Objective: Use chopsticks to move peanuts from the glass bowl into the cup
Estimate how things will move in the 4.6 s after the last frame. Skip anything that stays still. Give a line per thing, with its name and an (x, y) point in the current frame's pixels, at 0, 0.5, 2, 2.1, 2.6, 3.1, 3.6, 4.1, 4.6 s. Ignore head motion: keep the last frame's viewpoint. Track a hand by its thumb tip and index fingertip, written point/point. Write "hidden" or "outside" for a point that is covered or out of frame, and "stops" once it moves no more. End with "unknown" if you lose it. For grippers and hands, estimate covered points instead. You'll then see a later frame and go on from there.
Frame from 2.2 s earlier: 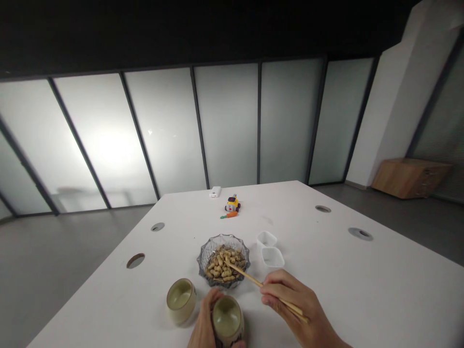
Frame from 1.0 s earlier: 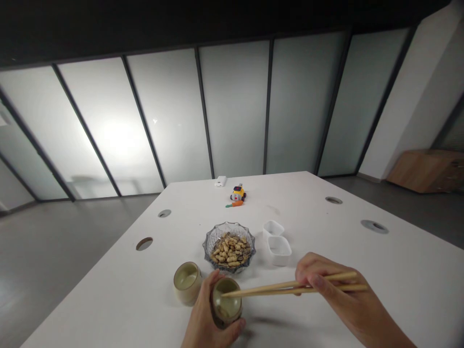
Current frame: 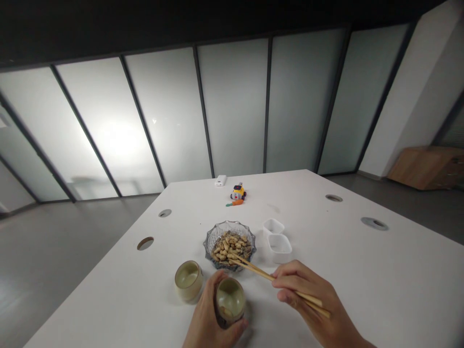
pair of wooden chopsticks: (281, 283) (286, 276) (273, 236) (260, 235) (259, 237) (256, 239) (270, 227) (269, 261) (268, 238)
peanut in shell: hidden hidden hidden hidden hidden (222, 253) (225, 248) (234, 303) hidden
left hand: (234, 321)/(225, 276) (233, 319)/(224, 275) (234, 318)/(223, 273) (234, 318)/(224, 273) (233, 321)/(222, 273) (233, 321)/(220, 270) stops
right hand: (280, 290)/(271, 291) (290, 281)/(280, 281) (277, 223)/(275, 238) (263, 219)/(264, 236) (257, 219)/(258, 235) (255, 222)/(256, 238) (276, 206)/(275, 225) (265, 238)/(271, 253) (260, 228)/(264, 243)

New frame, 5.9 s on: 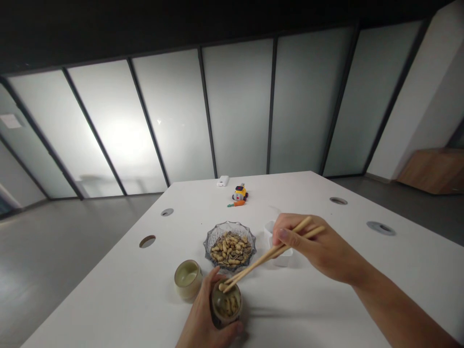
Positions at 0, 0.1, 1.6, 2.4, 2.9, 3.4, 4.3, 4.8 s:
pair of wooden chopsticks: (271, 254) (270, 256) (269, 243) (264, 235) (261, 239) (265, 235) (272, 253) (274, 243)
peanut in shell: (223, 287) (226, 302) hidden hidden hidden hidden hidden hidden
peanut in shell: hidden hidden hidden hidden hidden (233, 237) (226, 293) hidden
right hand: (272, 229)/(276, 250) (269, 231)/(274, 251) (275, 216)/(277, 232) (259, 228)/(259, 239) (255, 235)/(255, 244) (262, 228)/(261, 240) (275, 231)/(277, 248) (281, 219)/(281, 238)

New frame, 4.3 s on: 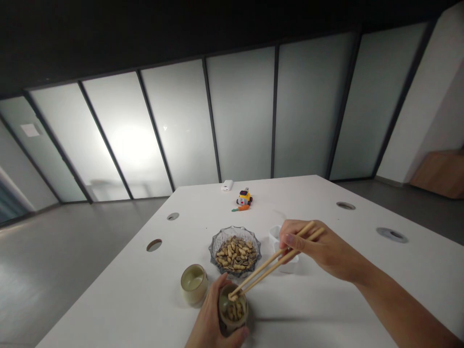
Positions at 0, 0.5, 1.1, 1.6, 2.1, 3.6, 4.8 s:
pair of wooden chopsticks: (277, 259) (278, 249) (270, 236) (260, 248) (262, 243) (279, 272) (257, 248)
green ceramic cup: (233, 308) (232, 308) (232, 308) (237, 318) (233, 311) stops
peanut in shell: hidden hidden hidden hidden (227, 250) (235, 309) hidden
left hand: (233, 333)/(226, 277) (234, 332)/(226, 278) (238, 321)/(223, 275) (245, 346)/(227, 279) (237, 333)/(225, 278) (236, 336)/(221, 271) (236, 330)/(221, 272)
right hand: (280, 237)/(282, 254) (285, 226)/(286, 244) (271, 225)/(272, 239) (256, 239)/(258, 252) (262, 233)/(263, 246) (275, 255)/(284, 267) (256, 241)/(256, 252)

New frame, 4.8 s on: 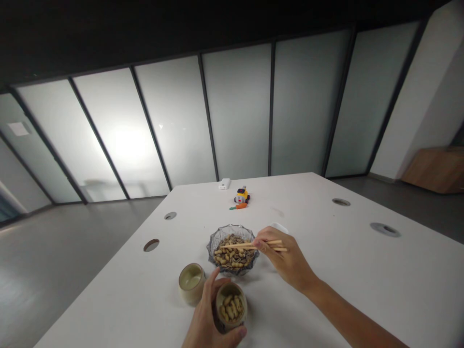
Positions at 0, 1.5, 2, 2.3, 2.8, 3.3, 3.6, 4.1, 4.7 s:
pair of wooden chopsticks: (254, 246) (276, 249) (273, 270) (274, 245) (263, 243) (261, 243) (261, 243) (271, 233) (262, 243)
peanut in shell: hidden (220, 276) (231, 306) hidden hidden hidden hidden hidden hidden
right hand: (253, 238)/(253, 249) (281, 230)/(283, 250) (266, 259)/(278, 269) (280, 228)/(279, 247) (259, 232)/(263, 245) (256, 233)/(257, 243) (256, 233)/(257, 244) (272, 218)/(271, 231) (259, 230)/(259, 238)

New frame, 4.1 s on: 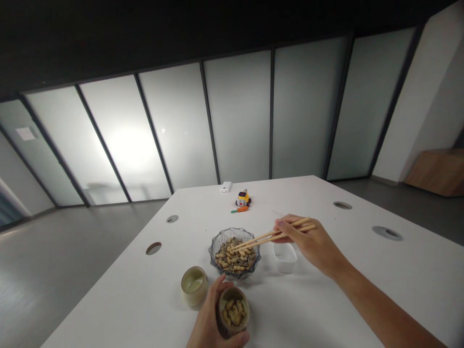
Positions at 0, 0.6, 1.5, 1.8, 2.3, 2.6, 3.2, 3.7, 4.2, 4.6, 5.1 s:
pair of wooden chopsticks: (273, 236) (264, 246) (276, 243) (274, 268) (273, 241) (268, 246) (268, 249) (285, 229) (277, 262) (277, 244) (272, 246)
peanut in shell: hidden (235, 260) (232, 269) (231, 310) hidden hidden hidden hidden hidden hidden hidden
peanut in shell: hidden hidden hidden hidden hidden hidden (241, 250) (230, 246) (230, 298) (237, 300) hidden
right hand: (273, 221)/(272, 234) (260, 233)/(261, 242) (281, 222)/(281, 238) (275, 246)/(278, 260) (266, 233)/(269, 246) (259, 242)/(262, 253) (259, 245)/(261, 256) (292, 214)/(289, 225) (277, 245)/(280, 257) (275, 231)/(278, 244) (261, 240)/(265, 251)

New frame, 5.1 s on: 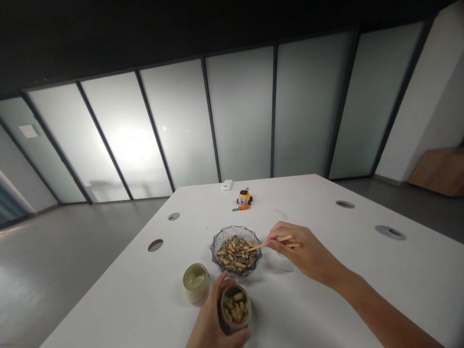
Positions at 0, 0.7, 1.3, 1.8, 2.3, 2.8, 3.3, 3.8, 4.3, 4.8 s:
pair of wooden chopsticks: (274, 244) (277, 238) (283, 231) (281, 254) (285, 237) (276, 239) (274, 241) (273, 241) (273, 242) (278, 234)
peanut in shell: hidden (243, 244) (230, 245) (229, 286) (238, 304) hidden hidden hidden hidden hidden
right hand: (264, 238)/(267, 249) (272, 230)/(272, 242) (292, 218)/(288, 229) (287, 236)/(287, 249) (282, 226)/(283, 239) (268, 236)/(270, 246) (267, 239)/(269, 249) (266, 240)/(268, 249) (265, 241)/(266, 251) (273, 229)/(274, 239)

